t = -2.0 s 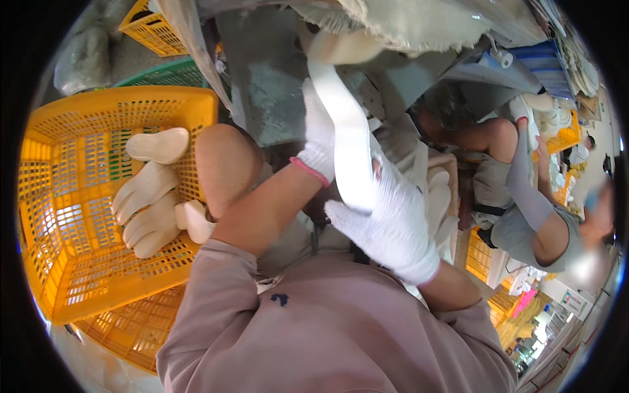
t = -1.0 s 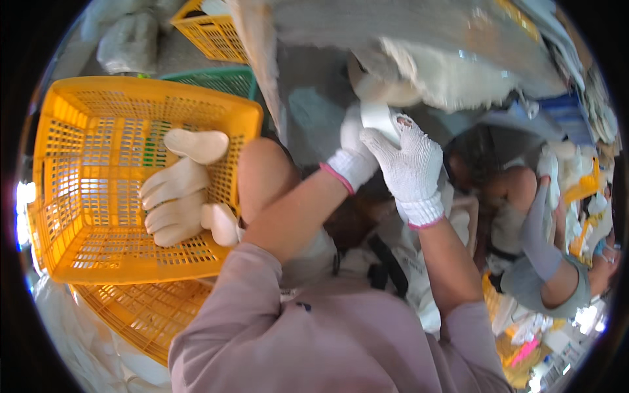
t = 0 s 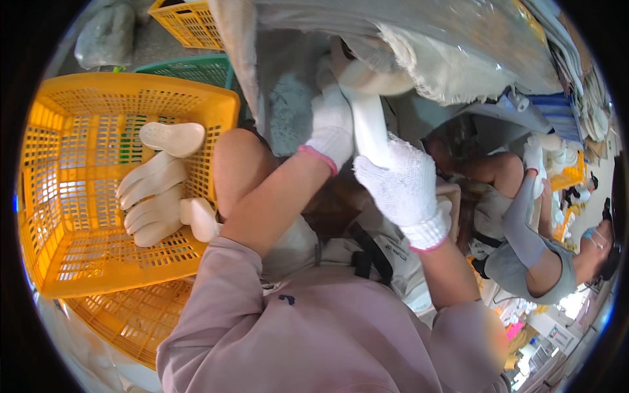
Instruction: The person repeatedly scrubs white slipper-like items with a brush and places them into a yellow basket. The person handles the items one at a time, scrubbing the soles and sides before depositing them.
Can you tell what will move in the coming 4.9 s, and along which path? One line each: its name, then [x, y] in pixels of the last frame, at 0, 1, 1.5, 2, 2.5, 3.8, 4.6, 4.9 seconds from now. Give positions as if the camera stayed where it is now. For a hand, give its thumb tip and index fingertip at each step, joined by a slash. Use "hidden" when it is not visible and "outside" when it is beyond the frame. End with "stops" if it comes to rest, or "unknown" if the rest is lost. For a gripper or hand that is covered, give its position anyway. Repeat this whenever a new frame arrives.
white slipper sole: hidden hidden hidden [165, 212] [193, 197] [296, 201] [423, 109] [356, 135]
white slipper sole: hidden hidden hidden hidden [183, 183] [157, 205] [145, 193] [145, 193]
left hand: [346, 94]/[350, 101] [379, 172]/[386, 162] [115, 188]/[112, 201] [193, 184]/[181, 187] [190, 217]/[184, 216] [106, 202]/[99, 202] [391, 73]/[402, 76] [349, 129]/[343, 105]
right hand: [361, 150]/[368, 144] [426, 255]/[434, 251] [475, 238]/[480, 235] [442, 188]/[445, 170] [318, 247]/[315, 219] [375, 203]/[378, 183] [443, 143]/[447, 129] [414, 92]/[417, 92]

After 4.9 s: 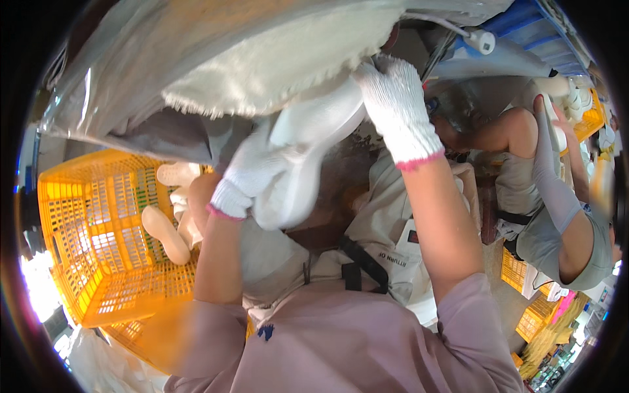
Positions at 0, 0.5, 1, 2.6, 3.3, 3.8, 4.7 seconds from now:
white slipper sole: [307, 147] [372, 80] [359, 151] [315, 145] [300, 117] [316, 173] [330, 162]
left hand: [297, 144]/[293, 120] [355, 59]/[361, 62] [363, 129]/[358, 126] [281, 96]/[314, 85] [285, 109]/[300, 104] [275, 94]/[315, 93] [282, 105]/[310, 97]
right hand: [350, 81]/[362, 79] [386, 96]/[413, 72] [343, 101]/[358, 84] [305, 195]/[316, 172] [278, 143]/[301, 123] [278, 170]/[282, 139] [330, 193]/[342, 165]

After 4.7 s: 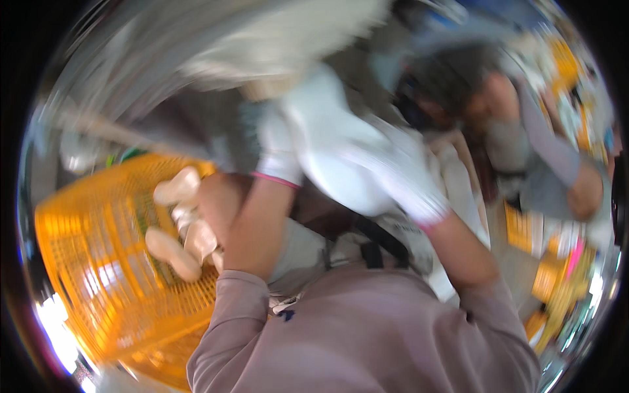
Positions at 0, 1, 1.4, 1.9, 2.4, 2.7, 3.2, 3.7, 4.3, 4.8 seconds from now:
white slipper sole: [200, 239] [202, 238] [163, 228] [222, 249] [268, 242] [419, 130] [345, 74] [366, 114] [328, 133] [326, 144]
white slipper sole: hidden hidden [175, 223] [172, 252] [178, 235] [162, 212] stops
left hand: [276, 97]/[300, 88] [186, 228]/[173, 223] [146, 243]/[144, 235] [128, 232]/[120, 224] [149, 220]/[146, 214] [314, 162]/[298, 143] [297, 73]/[303, 72] [357, 80]/[347, 72] [332, 131]/[325, 132] [274, 91]/[316, 84]
right hand: [341, 167]/[345, 141] [467, 198]/[478, 185] [288, 237]/[260, 193] [242, 243]/[236, 228] [313, 213]/[313, 206] [456, 179]/[455, 161] [370, 90]/[382, 75] [369, 107]/[371, 87] [347, 48]/[350, 51] [333, 178]/[317, 153]

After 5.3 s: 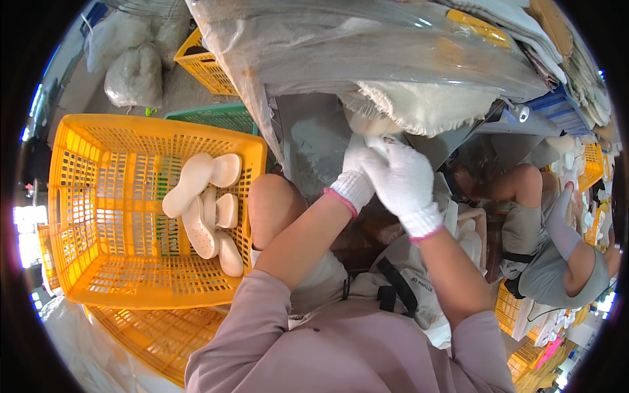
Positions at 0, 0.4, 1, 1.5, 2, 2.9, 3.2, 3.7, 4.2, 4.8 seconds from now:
white slipper sole: [378, 142] [383, 146] [401, 201] [382, 189] [377, 148] [393, 190] [389, 188] [381, 175] [382, 186] [439, 321]
left hand: [358, 127]/[377, 131] [365, 128]/[390, 130] [362, 118]/[392, 128] [378, 132]/[397, 134] [356, 123]/[371, 118] [354, 127]/[386, 129] [336, 123]/[356, 125] [357, 121]/[386, 124] [339, 137]/[356, 132] [378, 196]/[378, 188]
right hand: [364, 162]/[375, 151] [376, 170]/[389, 159] [378, 191]/[383, 177] [378, 231]/[391, 200] [364, 167]/[382, 152] [403, 225]/[407, 189] [407, 221]/[408, 207] [378, 190]/[395, 161] [384, 209]/[406, 179] [433, 325]/[434, 330]

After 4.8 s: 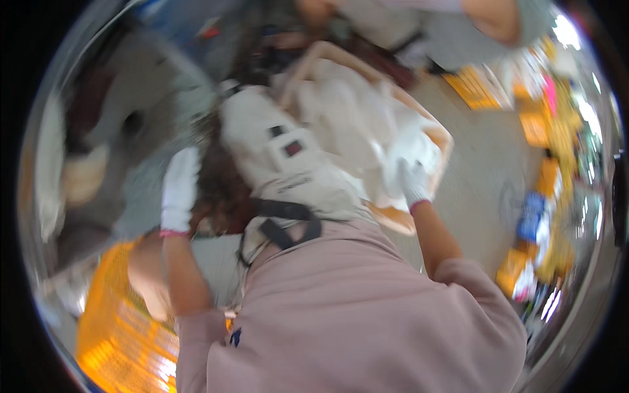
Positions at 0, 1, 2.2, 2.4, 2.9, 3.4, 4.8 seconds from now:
white slipper sole: hidden [158, 283] [157, 137] [177, 155] [150, 91] [182, 112] [178, 152]
left hand: [194, 158]/[195, 149] [144, 288]/[141, 267] [145, 173]/[136, 174] [156, 149]/[152, 138] [131, 110]/[141, 115] [160, 103]/[162, 101] [137, 147]/[147, 126]
right hand: [406, 166]/[413, 169] [181, 238]/[147, 187] [147, 109]/[144, 93] [124, 99]/[141, 86] [133, 90]/[147, 72] [136, 126]/[133, 100] [173, 216]/[159, 191]

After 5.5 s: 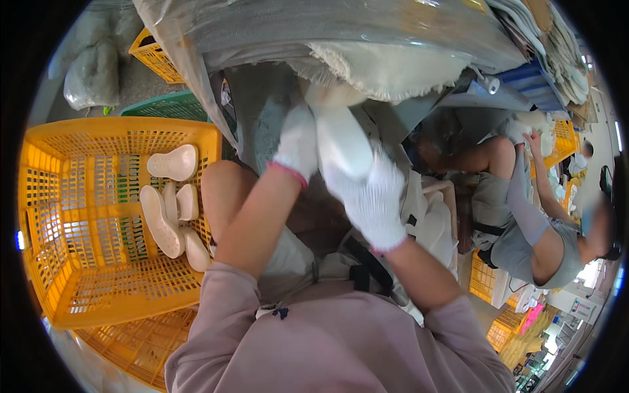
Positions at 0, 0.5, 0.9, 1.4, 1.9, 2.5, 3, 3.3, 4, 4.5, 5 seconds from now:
white slipper sole: [342, 140] [330, 129] [336, 125] [353, 152] [366, 181] [349, 173] [355, 166] [362, 184] hidden hidden hidden
white slipper sole: [173, 163] [173, 163] [173, 163] [173, 163] [173, 163] [173, 163] [173, 163] [172, 164] [170, 166] [147, 203] [426, 171]
left hand: [311, 101]/[325, 107] [315, 103]/[335, 106] [310, 107]/[333, 104] [300, 87]/[335, 89] [371, 152]/[341, 134] [353, 132]/[331, 112] [297, 106]/[324, 97] [308, 122]/[325, 126] [175, 172]/[169, 172] [169, 195]/[174, 182] [399, 137]/[399, 131]
right hand: [327, 179]/[354, 155] [315, 147]/[332, 127] [316, 139]/[338, 121] [323, 155]/[313, 143] [388, 192]/[384, 192] [365, 179]/[359, 189] [352, 189]/[361, 166] [374, 227]/[382, 205] [478, 270]/[480, 266] [341, 233]/[347, 183] [439, 213]/[445, 192]

